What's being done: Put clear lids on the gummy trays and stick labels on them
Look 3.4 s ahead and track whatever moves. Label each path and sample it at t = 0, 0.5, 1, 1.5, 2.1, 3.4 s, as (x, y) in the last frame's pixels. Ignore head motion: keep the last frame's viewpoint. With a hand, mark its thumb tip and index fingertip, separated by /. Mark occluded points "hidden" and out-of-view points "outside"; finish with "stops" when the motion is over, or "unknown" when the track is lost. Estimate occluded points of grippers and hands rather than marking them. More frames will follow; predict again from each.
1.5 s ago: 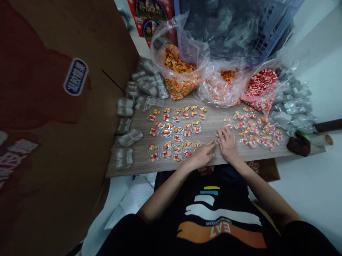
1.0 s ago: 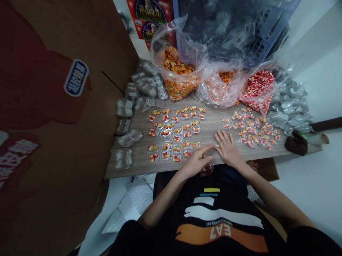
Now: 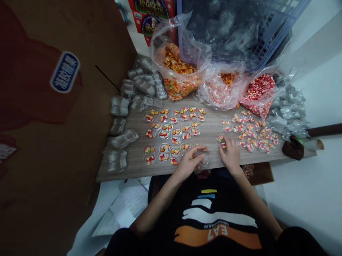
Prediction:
clear tray of gummies: (222, 142) (221, 143) (227, 125) stops
clear tray of gummies: (196, 150) (196, 150) (196, 150) (196, 152) (226, 142) (225, 143)
clear plastic lid: (202, 161) (203, 164) (191, 175) (192, 172) (219, 157) (225, 143)
left hand: (207, 155)/(207, 148) (209, 158)/(209, 151) (194, 168)/(194, 163) (193, 170)/(190, 163) (222, 153)/(219, 154) (223, 141)/(224, 136)
right hand: (221, 145)/(223, 137) (221, 140)/(222, 138) (222, 130)/(222, 125) (196, 158)/(192, 142) (220, 156)/(219, 150) (230, 144)/(229, 138)

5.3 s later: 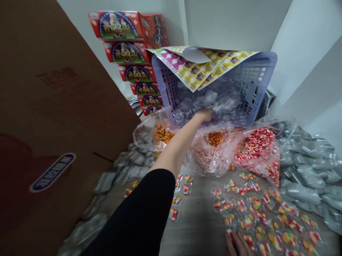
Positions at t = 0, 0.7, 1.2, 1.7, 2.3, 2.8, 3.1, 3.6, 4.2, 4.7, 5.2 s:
clear tray of gummies: (188, 184) (188, 184) (188, 184) (188, 184) (192, 180) (201, 209) (194, 229) (194, 229) (197, 227) (198, 225) hidden
bunch of clear plastic lids: hidden hidden (198, 129) outside outside outside outside outside outside outside outside
clear plastic lid: hidden hidden hidden hidden hidden hidden (193, 245) (204, 216) (202, 219) (202, 219) hidden
left hand: (209, 121)/(214, 115) (203, 104)/(206, 102) (199, 121)/(200, 116) outside/(168, 253) outside/(150, 255) outside/(164, 255) outside outside/(190, 239) (193, 255)/(198, 222) outside/(200, 222) outside/(179, 247)

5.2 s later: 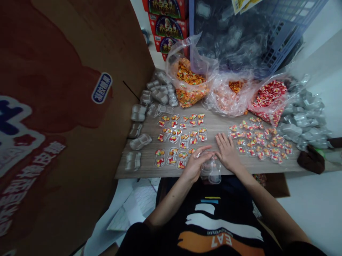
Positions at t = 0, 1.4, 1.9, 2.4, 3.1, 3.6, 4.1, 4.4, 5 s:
clear tray of gummies: (203, 134) (203, 134) (203, 135) (209, 140) (220, 149) (220, 149) (219, 149) (219, 149) hidden
bunch of clear plastic lids: (211, 169) (209, 166) (178, 152) (179, 155) (212, 155) (210, 169) (208, 171) (208, 171) (198, 169)
left hand: (213, 154)/(212, 147) (207, 151)/(205, 145) (177, 142)/(176, 137) (179, 144)/(178, 140) (213, 143)/(211, 140) (215, 160)/(214, 156) (217, 165)/(217, 151) (218, 167)/(218, 151) (206, 163)/(205, 154)
right hand: (214, 150)/(215, 136) (242, 148)/(243, 141) (201, 143)/(204, 129) (206, 143)/(206, 132) (222, 155)/(221, 147) (224, 143)/(223, 141) (223, 142)/(221, 141) (223, 144)/(221, 142) (210, 163)/(213, 146)

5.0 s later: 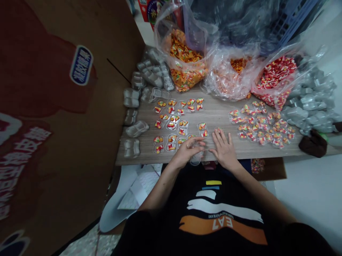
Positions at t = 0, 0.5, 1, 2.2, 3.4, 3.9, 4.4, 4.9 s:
clear tray of gummies: (191, 139) (191, 139) (191, 139) (229, 145) hidden hidden hidden hidden
bunch of clear plastic lids: (197, 155) (200, 159) (207, 161) (216, 156) (202, 145) (199, 152) (199, 152) (195, 147)
left hand: (205, 149)/(204, 140) (209, 150)/(207, 143) (214, 153)/(213, 146) (226, 149)/(226, 143) (201, 136)/(203, 133) (200, 144)/(199, 137) (201, 142)/(200, 134) (194, 136)/(195, 132)
right hand: (209, 149)/(211, 133) (211, 145)/(214, 130) (222, 140)/(219, 131) (229, 142)/(229, 147) (206, 134)/(206, 130) (205, 119)/(205, 119) (204, 129)/(201, 123) (201, 137)/(202, 122)

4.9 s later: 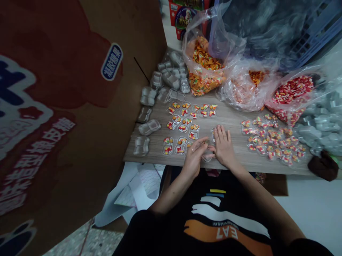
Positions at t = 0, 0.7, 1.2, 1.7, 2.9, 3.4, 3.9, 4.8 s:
clear tray of gummies: (214, 135) (224, 141) (231, 145) (234, 152) (237, 149) (274, 139) (279, 131) hidden
bunch of clear plastic lids: (208, 154) (216, 155) (222, 161) (224, 163) (226, 155) (226, 153) (226, 154) hidden
clear plastic lid: (214, 135) (224, 141) (232, 145) (234, 152) (237, 149) (274, 139) hidden hidden
left hand: (209, 143)/(208, 138) (221, 146)/(219, 141) (227, 150)/(226, 144) (234, 156)/(230, 155) (237, 153)/(232, 152) (235, 147)/(230, 144) (232, 144)/(228, 147) (217, 116)/(217, 99)
right hand: (211, 144)/(214, 128) (217, 151)/(217, 135) (230, 143)/(235, 135) (234, 144)/(238, 138) (243, 144)/(241, 143) (279, 131)/(277, 132) (279, 127)/(277, 129) (225, 124)/(224, 120)

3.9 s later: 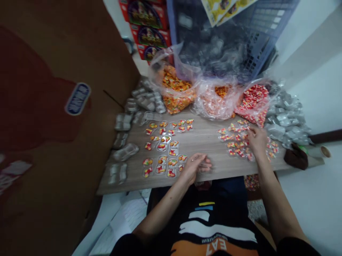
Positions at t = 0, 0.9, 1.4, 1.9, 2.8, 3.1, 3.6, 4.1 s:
clear tray of gummies: (190, 124) (189, 124) (205, 136) (208, 137) (207, 137) (206, 137) (210, 139) (211, 138)
clear plastic lid: hidden (198, 138) (214, 148) (208, 137) (207, 137) (206, 137) (211, 139) (211, 138)
left hand: (208, 154)/(207, 156) (193, 129)/(191, 114) (207, 141)/(207, 125) (202, 139)/(203, 132) (203, 135)/(205, 131) (205, 137)/(204, 132) (210, 144)/(207, 138) (213, 137)/(210, 141)
right hand: (248, 130)/(249, 131) (199, 136)/(199, 132) (219, 147)/(220, 142) (211, 135)/(211, 131) (210, 134)/(209, 131) (208, 138)/(207, 135) (243, 138)/(248, 135) (241, 136)/(247, 132)

